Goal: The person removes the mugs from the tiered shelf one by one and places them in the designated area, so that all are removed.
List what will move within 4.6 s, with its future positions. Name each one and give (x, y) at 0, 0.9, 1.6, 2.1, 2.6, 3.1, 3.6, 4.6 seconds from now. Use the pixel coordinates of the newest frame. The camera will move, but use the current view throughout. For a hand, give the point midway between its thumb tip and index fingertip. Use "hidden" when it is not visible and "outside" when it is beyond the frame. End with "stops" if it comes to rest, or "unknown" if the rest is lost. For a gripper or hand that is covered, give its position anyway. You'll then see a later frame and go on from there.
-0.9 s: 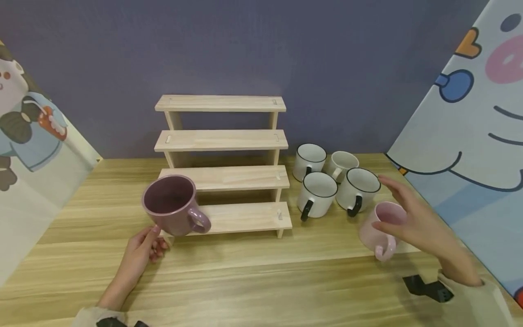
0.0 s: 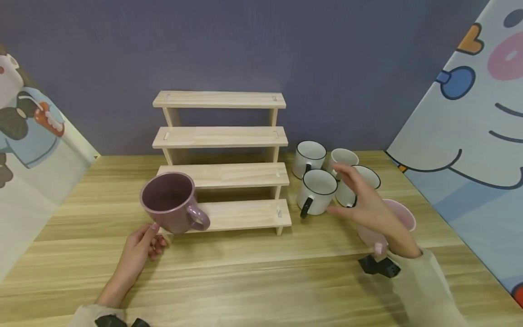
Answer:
right hand: (333, 189) (295, 183) (260, 183) (237, 184) (213, 188) (196, 192) (188, 192) (178, 198)

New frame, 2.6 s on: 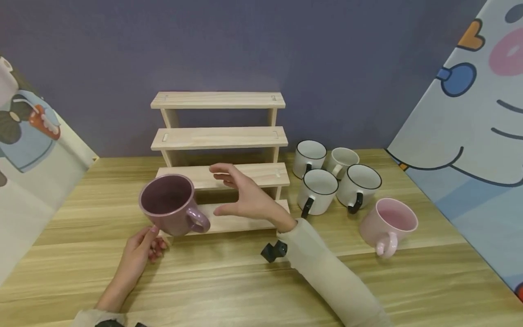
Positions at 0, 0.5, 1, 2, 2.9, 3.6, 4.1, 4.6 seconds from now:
purple mug: (171, 205) (171, 205) (171, 205) (171, 207) (179, 207) (206, 208) (235, 209) (271, 210)
right hand: (212, 190) (196, 195) (187, 194) (177, 200) (186, 203) (213, 205) (244, 206) (279, 209)

